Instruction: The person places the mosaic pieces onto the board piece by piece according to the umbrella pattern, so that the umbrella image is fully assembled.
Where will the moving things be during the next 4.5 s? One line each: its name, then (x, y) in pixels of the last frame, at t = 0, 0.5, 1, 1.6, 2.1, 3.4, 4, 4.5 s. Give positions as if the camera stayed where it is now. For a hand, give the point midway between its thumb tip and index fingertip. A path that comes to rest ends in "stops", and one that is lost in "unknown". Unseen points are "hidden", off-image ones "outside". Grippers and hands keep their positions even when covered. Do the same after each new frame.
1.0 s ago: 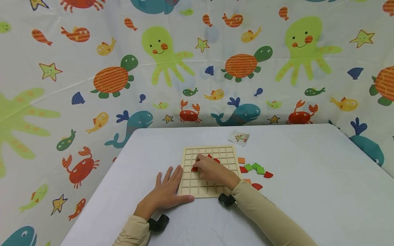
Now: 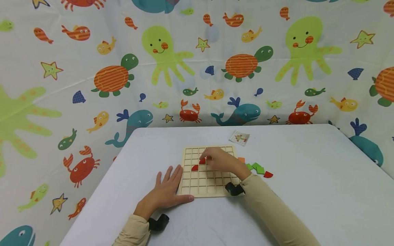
green square tile: (249, 166) (249, 166) (249, 166) (249, 166) (249, 167) (247, 159) (232, 156) (219, 158)
right hand: (200, 161) (218, 155) (232, 155) (244, 162) (247, 167) (245, 160) (230, 157) (217, 159)

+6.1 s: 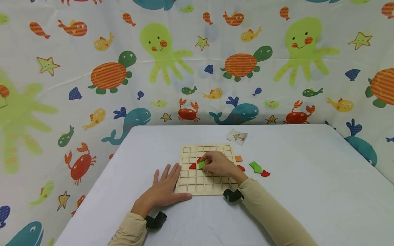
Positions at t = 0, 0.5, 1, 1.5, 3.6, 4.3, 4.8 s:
right hand: (198, 166) (196, 167) (196, 167) (197, 167) (221, 151) (234, 156) (237, 160)

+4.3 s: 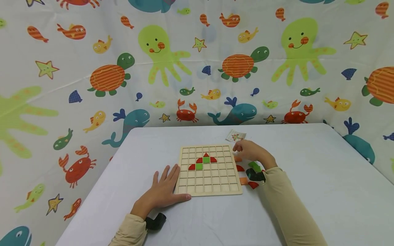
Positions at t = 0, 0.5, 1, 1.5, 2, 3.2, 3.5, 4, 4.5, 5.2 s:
orange square tile: (238, 159) (236, 158) (236, 155) (236, 149) (233, 149) (217, 156) (214, 158) (210, 162) (208, 165) (207, 166)
right hand: (232, 155) (234, 159) (233, 159) (232, 154) (228, 150) (213, 154) (210, 157) (205, 161) (203, 164) (203, 164)

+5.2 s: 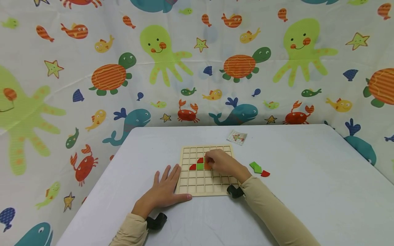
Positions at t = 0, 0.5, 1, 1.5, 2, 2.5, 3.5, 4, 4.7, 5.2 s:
green square tile: (254, 165) (254, 165) (254, 165) (254, 165) (254, 165) (254, 165) (254, 166) (254, 160) (243, 147) (223, 154)
right hand: (204, 164) (205, 166) (203, 166) (208, 157) (226, 153) (237, 163) (245, 167) (254, 163) (236, 153) (219, 154)

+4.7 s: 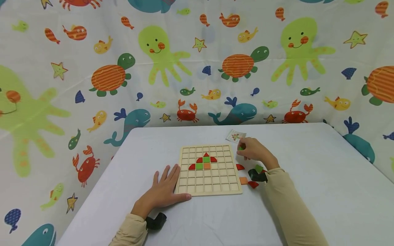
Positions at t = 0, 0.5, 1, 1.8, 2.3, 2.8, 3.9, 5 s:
green square tile: (243, 146) (222, 154) (216, 161) (214, 165) (214, 165) (214, 165) hidden (215, 166)
right hand: (235, 153) (218, 154) (212, 162) (211, 164) (211, 165) (210, 165) (206, 165) (220, 158)

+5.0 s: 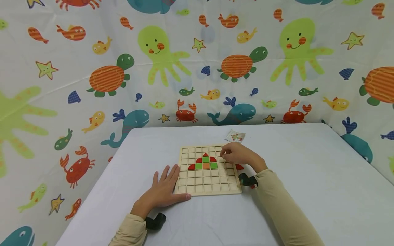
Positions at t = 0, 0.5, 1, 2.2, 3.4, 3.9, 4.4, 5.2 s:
red quarter-circle tile: (239, 167) (239, 167) (238, 165) (231, 154) (224, 159) (222, 160) (222, 160) (221, 166)
right hand: (219, 158) (235, 166) (236, 169) (226, 159) (217, 165) (215, 166) (216, 165) (219, 164)

